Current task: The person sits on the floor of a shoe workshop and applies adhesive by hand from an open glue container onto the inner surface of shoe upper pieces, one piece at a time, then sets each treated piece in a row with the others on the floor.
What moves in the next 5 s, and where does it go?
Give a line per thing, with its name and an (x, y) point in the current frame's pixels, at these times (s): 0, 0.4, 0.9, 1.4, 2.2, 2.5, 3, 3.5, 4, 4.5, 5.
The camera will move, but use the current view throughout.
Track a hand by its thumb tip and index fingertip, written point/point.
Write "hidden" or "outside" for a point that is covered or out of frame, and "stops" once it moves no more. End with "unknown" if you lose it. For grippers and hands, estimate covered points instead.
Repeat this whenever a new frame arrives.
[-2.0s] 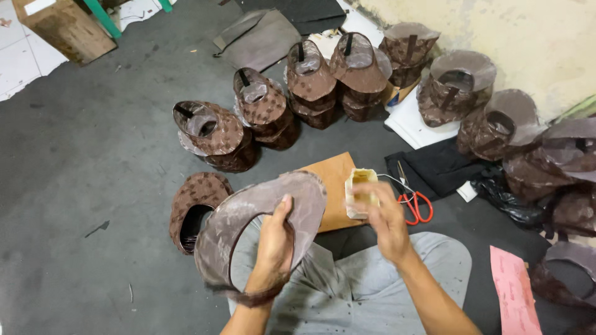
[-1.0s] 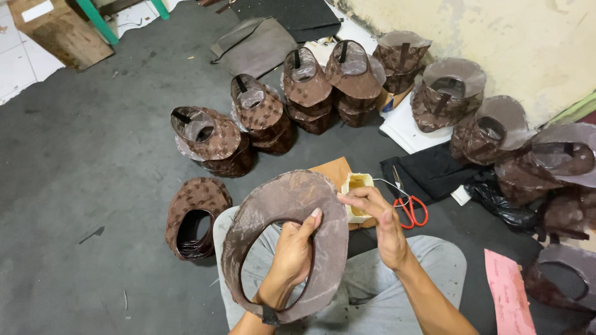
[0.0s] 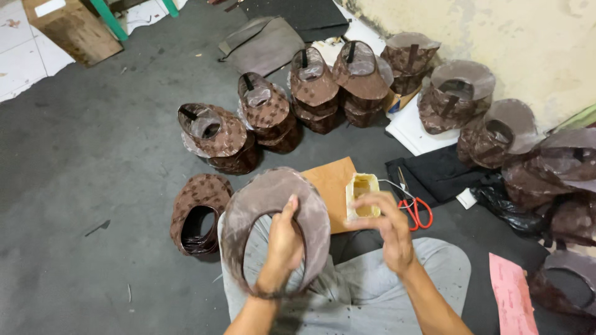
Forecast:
brown patterned shoe upper: (277, 212) (273, 231) (284, 208) (282, 205) (290, 205) (274, 193) (289, 199) (296, 190) (302, 199) (297, 192) (296, 197)
left hand: (293, 198)/(306, 199) (314, 227)/(315, 222) (328, 218)/(329, 204) (330, 215)/(331, 199) (328, 211)/(324, 207) (313, 209)/(309, 191) (309, 211)/(308, 195) (324, 205)/(323, 187) (325, 207)/(322, 195) (315, 199)/(305, 186) (312, 201)/(302, 187)
right hand: (381, 217)/(349, 213) (339, 198)/(359, 181) (389, 208)/(355, 201) (400, 225)/(351, 202) (372, 236)/(346, 202) (353, 201)/(347, 189) (352, 199)/(361, 199) (389, 227)/(346, 207) (374, 223)/(347, 194) (373, 239)/(345, 214) (371, 240)/(344, 210)

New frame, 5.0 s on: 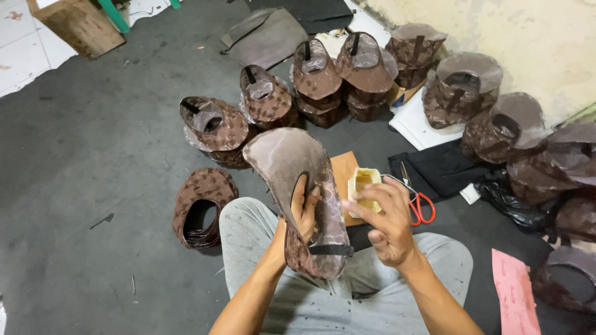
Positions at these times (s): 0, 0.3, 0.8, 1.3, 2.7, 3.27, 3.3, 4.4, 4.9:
brown patterned shoe upper: (298, 191) (297, 190) (282, 202) (316, 207) (483, 69) (475, 77) stops
brown patterned shoe upper: (203, 202) (203, 202) (203, 202) (203, 202) (203, 202) (203, 202) (203, 202) (120, 254) (279, 225)
left hand: (314, 195)/(304, 181) (314, 191)/(310, 188) (304, 193)/(292, 179) (292, 201)/(310, 194) (482, 84)/(506, 75) (231, 195)/(221, 175) (214, 204)/(199, 183) (194, 219)/(197, 212) (296, 198)/(302, 199)
right hand: (372, 234)/(346, 204) (369, 245)/(340, 218) (327, 271)/(377, 194) (363, 260)/(416, 207) (420, 213)/(454, 190) (417, 217)/(444, 195) (416, 217)/(443, 195) (383, 200)/(402, 172) (345, 187)/(359, 176)

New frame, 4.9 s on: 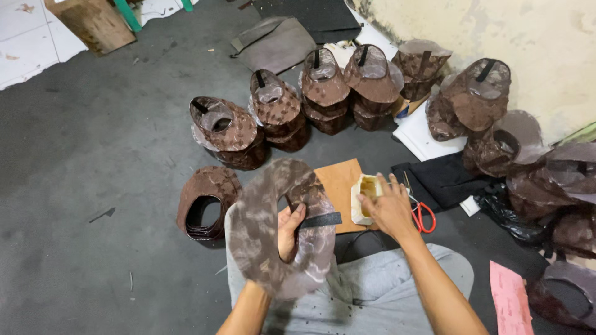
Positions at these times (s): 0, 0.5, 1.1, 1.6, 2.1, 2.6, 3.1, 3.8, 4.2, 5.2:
brown patterned shoe upper: (282, 228) (314, 197) (324, 214) (320, 210) (266, 201) (301, 217) (312, 223) (304, 229) (259, 259) (324, 246)
left hand: (305, 201)/(310, 202) (317, 203)/(324, 197) (322, 208)/(330, 201) (316, 208)/(320, 201) (317, 226)/(315, 208) (330, 219)/(316, 191) (335, 213)/(317, 183) (329, 209)/(298, 171) (324, 219)/(323, 207) (328, 198)/(336, 201)
right hand: (352, 193)/(365, 183) (409, 215)/(371, 200) (385, 235)/(354, 206) (358, 237)/(355, 215) (341, 195)/(363, 180) (411, 220)/(362, 205) (394, 230)/(357, 210) (377, 218)/(356, 204) (339, 200)/(362, 183) (406, 240)/(363, 209)

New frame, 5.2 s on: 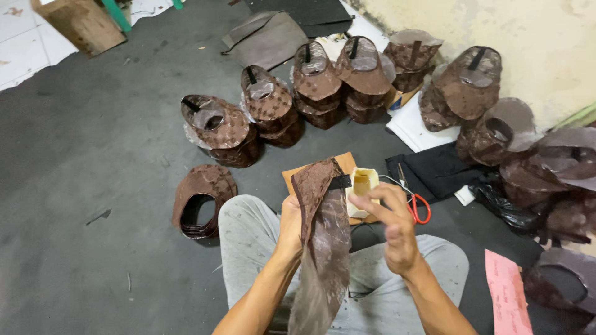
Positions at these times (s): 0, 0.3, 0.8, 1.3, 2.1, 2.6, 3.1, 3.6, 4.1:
brown patterned shoe upper: (320, 240) (302, 238) (316, 239) (306, 240) (316, 234) (315, 238) (297, 237) (309, 237) (278, 239)
left hand: (320, 191)/(328, 194) (305, 181)/(321, 188) (300, 182)/(305, 173) (336, 221)/(341, 218) (329, 216)/(338, 213) (331, 214)/(340, 208) (320, 206)/(328, 205) (323, 212)/(333, 207) (306, 210)/(309, 219)
right hand: (395, 229)/(354, 201) (388, 254)/(343, 223) (347, 220)/(356, 171) (357, 180)/(366, 165) (378, 208)/(345, 191) (366, 214)/(342, 187) (368, 231)/(340, 204) (358, 188)/(345, 166) (342, 190)/(354, 182)

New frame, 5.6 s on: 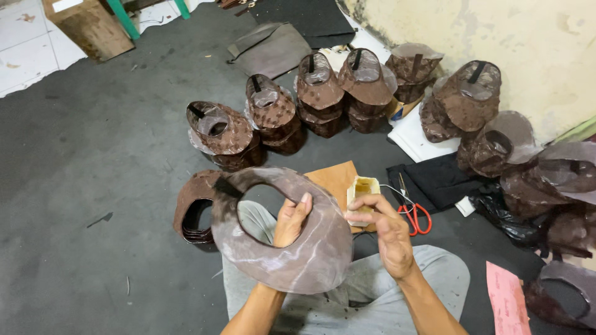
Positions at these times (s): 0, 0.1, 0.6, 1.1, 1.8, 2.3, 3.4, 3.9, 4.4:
brown patterned shoe upper: (284, 240) (282, 241) (298, 236) (299, 233) (295, 237) (295, 245) (300, 234) (297, 233) (298, 215)
left hand: (309, 198)/(318, 198) (303, 199)/(310, 197) (320, 232)/(323, 236) (319, 225)/(327, 218) (319, 218)/(313, 225) (320, 221)/(323, 224) (324, 217)/(338, 205) (324, 214)/(339, 204) (327, 204)/(338, 194)
right hand: (381, 220)/(346, 213) (355, 226)/(346, 200) (370, 223)/(344, 208) (375, 222)/(349, 212) (366, 222)/(368, 175) (358, 190)/(360, 181) (431, 199)/(360, 201) (429, 206)/(362, 200) (413, 193)/(363, 191)

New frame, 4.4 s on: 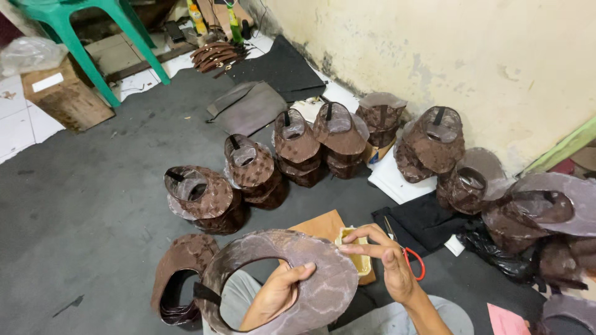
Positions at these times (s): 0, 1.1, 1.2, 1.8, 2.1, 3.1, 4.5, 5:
brown patterned shoe upper: (281, 281) (294, 234) (286, 234) (284, 256) (287, 259) (286, 273) (282, 278) (293, 273)
left hand: (310, 266)/(321, 252) (314, 224)/(325, 213) (308, 218)/(320, 215) (307, 230)/(313, 222) (312, 238)/(318, 223) (309, 253)/(320, 237) (300, 255)/(306, 269) (311, 258)/(321, 261)
right hand: (391, 252)/(344, 250) (379, 199)/(343, 208) (381, 203)/(351, 214) (339, 271)/(351, 246) (346, 268)/(350, 252) (406, 230)/(348, 232) (345, 260)/(356, 258) (395, 238)/(341, 233)

